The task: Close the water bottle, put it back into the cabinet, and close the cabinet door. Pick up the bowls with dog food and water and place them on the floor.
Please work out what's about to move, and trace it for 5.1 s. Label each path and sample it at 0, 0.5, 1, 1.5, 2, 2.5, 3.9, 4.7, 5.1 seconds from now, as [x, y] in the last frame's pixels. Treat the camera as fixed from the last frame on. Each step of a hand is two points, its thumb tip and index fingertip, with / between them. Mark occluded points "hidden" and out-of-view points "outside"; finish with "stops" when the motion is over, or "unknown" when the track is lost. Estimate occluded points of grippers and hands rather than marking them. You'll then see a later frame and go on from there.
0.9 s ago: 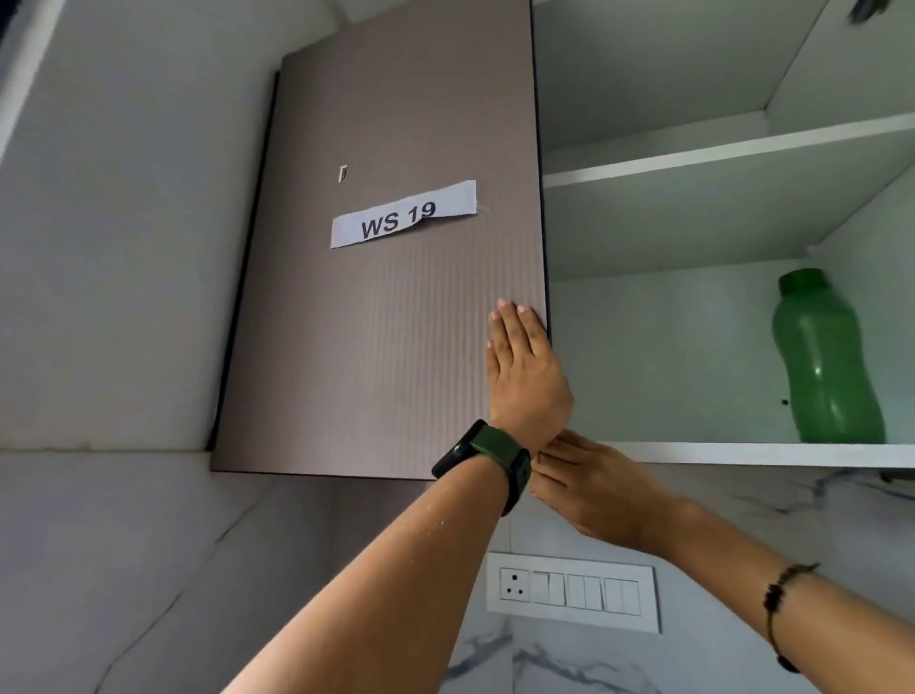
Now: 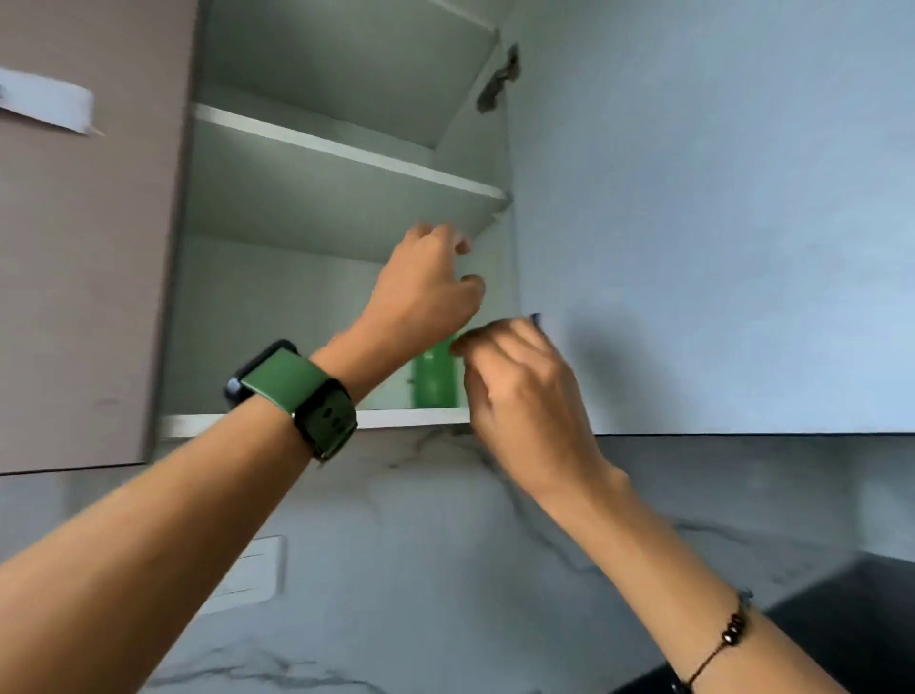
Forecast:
brown cabinet door with instruction sheet: [722, 215] [732, 175] [738, 171] [453, 163] [365, 256] [379, 275] [391, 345] hidden hidden
left hand: [466, 275]/[464, 237] outside outside [359, 202]/[350, 47] [170, 324]/[162, 247] [182, 366]/[178, 298] outside outside outside
right hand: [489, 366]/[465, 362] outside outside [298, 467]/[367, 310] [141, 490]/[187, 379] [170, 508]/[194, 403] outside outside outside

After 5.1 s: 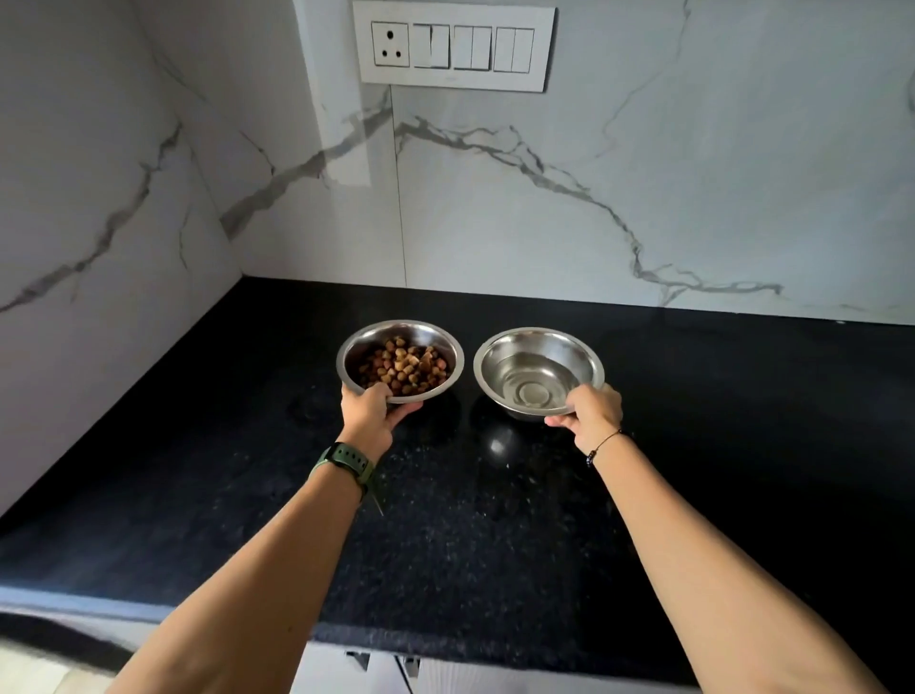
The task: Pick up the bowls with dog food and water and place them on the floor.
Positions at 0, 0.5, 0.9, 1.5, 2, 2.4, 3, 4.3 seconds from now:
steel bowl of dog food: [400, 362] [292, 415] outside hidden hidden hidden hidden outside
steel bowl of water: [539, 372] [471, 379] [263, 467] outside outside outside outside outside
left hand: [393, 394]/[371, 368] [286, 459]/[252, 431] outside unknown
right hand: [573, 409]/[573, 389] [513, 404]/[505, 380] [322, 469]/[307, 449] outside outside outside outside outside

